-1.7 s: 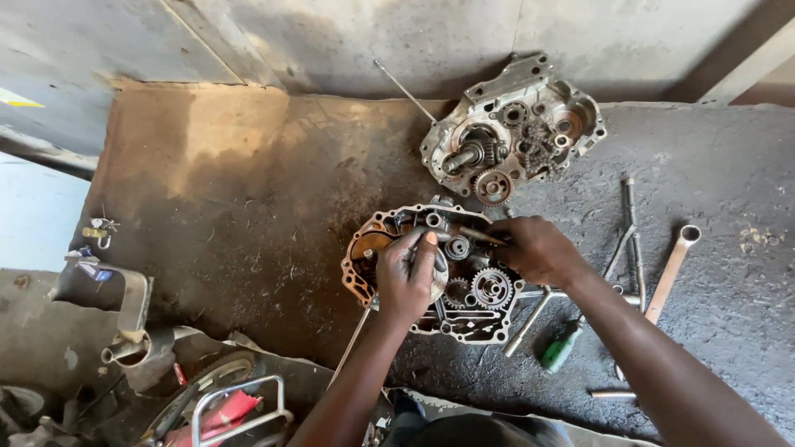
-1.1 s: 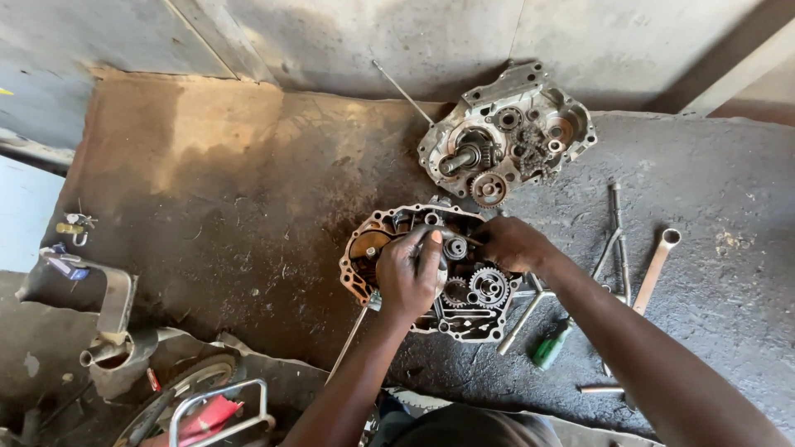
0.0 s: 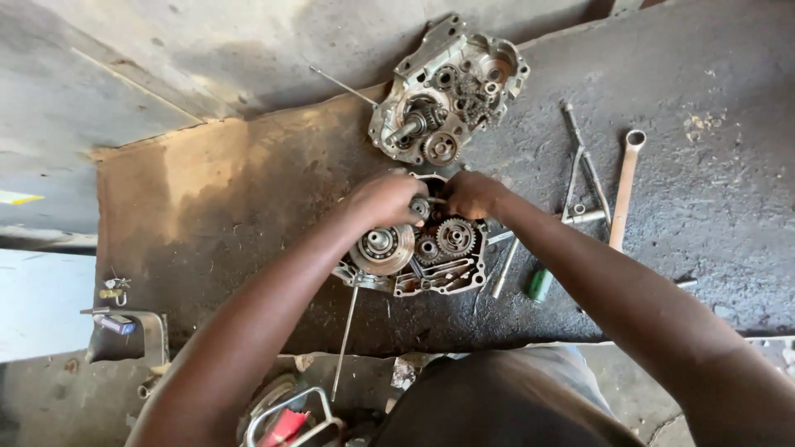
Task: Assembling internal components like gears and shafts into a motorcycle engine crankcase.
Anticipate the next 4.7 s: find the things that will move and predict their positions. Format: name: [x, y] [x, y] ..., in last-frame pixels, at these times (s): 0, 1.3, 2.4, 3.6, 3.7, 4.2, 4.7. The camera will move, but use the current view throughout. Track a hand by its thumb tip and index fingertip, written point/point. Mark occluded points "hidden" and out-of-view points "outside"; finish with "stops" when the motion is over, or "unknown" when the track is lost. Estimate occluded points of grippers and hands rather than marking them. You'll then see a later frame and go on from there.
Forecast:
short steel shift fork shaft: [436, 200] [436, 201] [452, 137] [429, 181] [432, 185] [436, 179] [399, 135]
steel gear shift fork: hidden hidden [439, 182] [421, 204] [423, 205] [423, 205] [422, 151]
left hand: [418, 227]/[421, 208] [417, 223]/[422, 209] [431, 168]/[431, 173] [423, 217]/[419, 200] [423, 215]/[420, 199] [423, 217]/[417, 200] [383, 121]/[390, 133]
right hand: [441, 216]/[442, 208] [434, 222]/[435, 212] [448, 166]/[448, 150] [432, 206]/[430, 194] [429, 206]/[427, 193] [443, 201]/[443, 191] [408, 107]/[412, 122]

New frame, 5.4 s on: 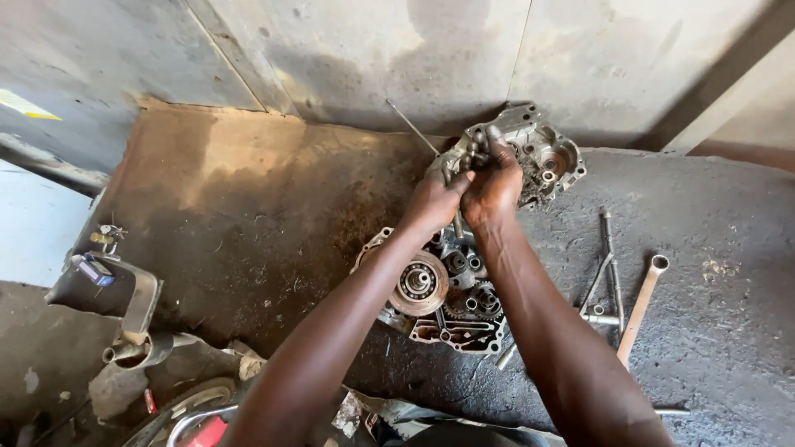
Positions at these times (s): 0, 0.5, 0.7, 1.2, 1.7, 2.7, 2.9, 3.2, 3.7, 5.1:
short steel shift fork shaft: [457, 221] [400, 194] [408, 207] [424, 208] [423, 215] [456, 242] [454, 245] [454, 252] [455, 254] [452, 183]
steel gear shift fork: [477, 151] [492, 165] [485, 172] [462, 176] [485, 238] [478, 265] [475, 269] [474, 271] [472, 273] [487, 199]
steel gear shift fork: [452, 166] [411, 173] [421, 185] hidden hidden hidden hidden hidden hidden hidden
left hand: [478, 164]/[464, 185] [393, 140]/[409, 166] [427, 148]/[422, 173] [453, 178]/[448, 190] [452, 212]/[449, 211] [460, 275]/[447, 257] [457, 274]/[443, 263] [459, 276]/[444, 268] [455, 276]/[443, 266] [473, 191]/[458, 215]
right hand: [491, 140]/[488, 127] [465, 170]/[476, 145] [460, 182]/[481, 153] [456, 184]/[460, 154] [470, 243]/[474, 228] [465, 272]/[466, 263] [466, 271]/[465, 265] [467, 273]/[464, 265] [465, 279]/[464, 271] [493, 220]/[487, 214]

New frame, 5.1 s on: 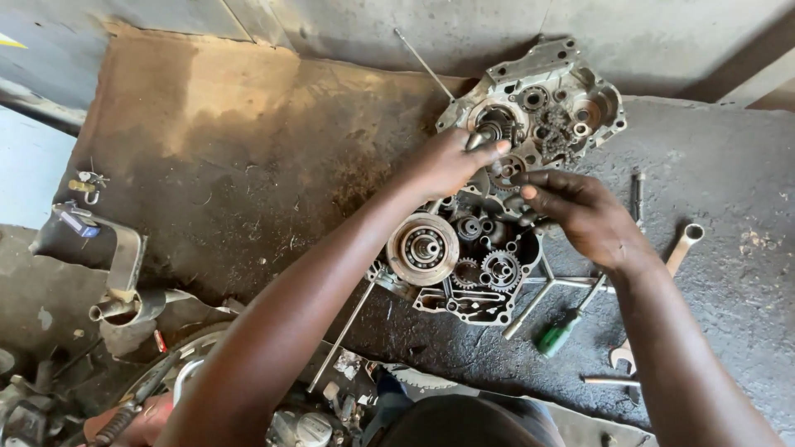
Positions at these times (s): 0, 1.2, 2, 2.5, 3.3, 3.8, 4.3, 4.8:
short steel shift fork shaft: [475, 140] [562, 235] [511, 251] [493, 258] [482, 255] hidden hidden hidden
steel gear shift fork: [515, 161] hidden [496, 224] [497, 222] [498, 220] [501, 217] stops
left hand: [501, 151]/[478, 179] [400, 175]/[408, 164] [484, 223]/[482, 225] [481, 223]/[481, 227] [487, 225]/[481, 222] [492, 221]/[490, 221] [491, 216]/[489, 217] [496, 213]/[490, 213]
right hand: [522, 189]/[514, 180] [579, 246]/[571, 232] [508, 260]/[508, 254] [494, 270]/[488, 260] [513, 265]/[508, 262] [515, 277]/[518, 282] [505, 267]/[505, 270] [495, 269]/[503, 269]

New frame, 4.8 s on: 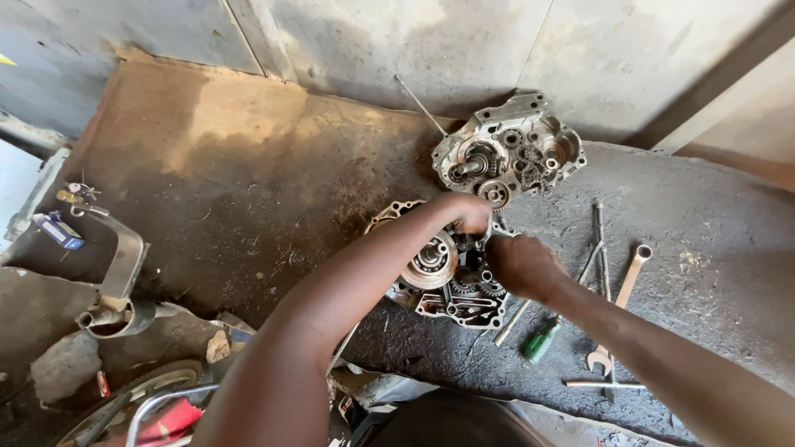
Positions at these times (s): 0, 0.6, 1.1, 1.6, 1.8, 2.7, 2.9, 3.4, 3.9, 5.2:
short steel shift fork shaft: hidden [501, 241] [498, 259] hidden hidden hidden hidden hidden hidden hidden
steel gear shift fork: [487, 231] [483, 239] [480, 246] [491, 230] [491, 228] [481, 231] [485, 231] [479, 235] [480, 237] hidden
left hand: [478, 229]/[473, 230] [475, 232]/[468, 231] [478, 239]/[468, 233] [486, 232]/[474, 218] [482, 234]/[473, 222] [473, 236]/[469, 227] [476, 242]/[472, 229] [478, 238]/[471, 229] [465, 235]/[461, 224] [476, 248]/[473, 244]
right hand: [486, 265]/[492, 268] [498, 250]/[498, 248] [497, 260]/[487, 257] [489, 257]/[480, 253] [490, 255]/[479, 256] [490, 259]/[475, 253] [497, 258]/[484, 255] [482, 272]/[473, 267] [491, 267]/[489, 262] [497, 264]/[491, 268]

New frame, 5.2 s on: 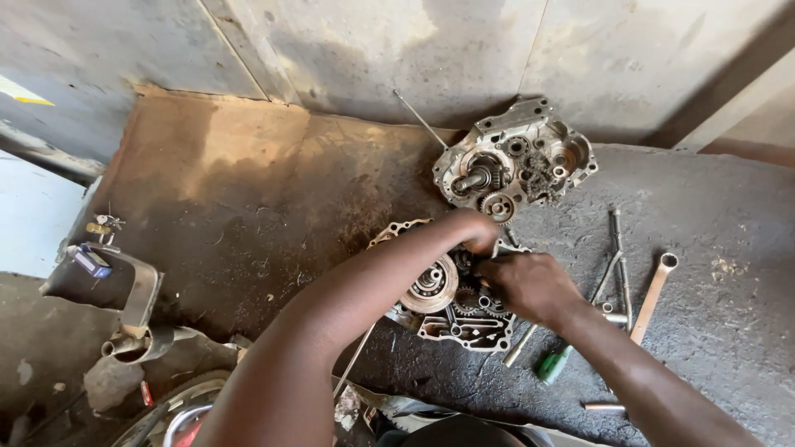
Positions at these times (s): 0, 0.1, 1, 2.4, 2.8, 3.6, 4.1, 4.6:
steel gear shift fork: hidden hidden [481, 213] [385, 322] [381, 334] [373, 329] [384, 295] [453, 225]
steel gear shift fork: hidden hidden [495, 189] [390, 282] [387, 293] [378, 288] [385, 247] [451, 182]
left hand: [486, 260]/[482, 256] [477, 260]/[474, 258] [503, 198]/[511, 198] [396, 290]/[407, 286] [390, 301]/[402, 299] [381, 295]/[393, 293] [388, 260]/[400, 251] [458, 190]/[466, 184]
right hand: [495, 285]/[490, 289] [496, 285]/[488, 282] [483, 271]/[477, 267] [483, 267]/[493, 248] [485, 268]/[487, 251] [485, 263]/[492, 245] [485, 259]/[492, 253] [461, 262]/[475, 268]

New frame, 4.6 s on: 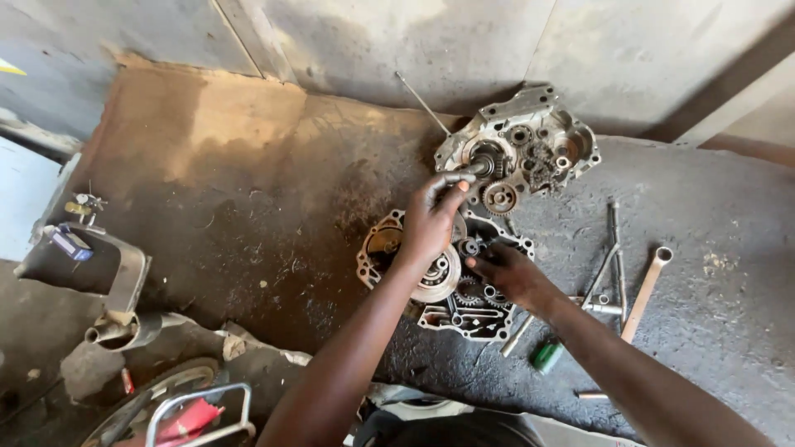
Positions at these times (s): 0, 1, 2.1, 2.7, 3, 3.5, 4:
steel gear shift fork: [458, 223] [465, 220] [470, 219] [500, 245] [496, 246] [492, 260] [491, 250]
steel gear shift fork: [458, 179] [465, 184] hidden [468, 192] stops
left hand: [466, 188]/[474, 181] [472, 194]/[476, 190] [447, 179]/[442, 179] [473, 197]/[475, 191] [475, 196]/[478, 195] stops
right hand: [463, 261]/[475, 267] [460, 267]/[475, 255] [457, 234]/[460, 216] [503, 250]/[494, 231] [499, 250]/[492, 235] [495, 261]/[483, 246] [493, 254]/[484, 238]

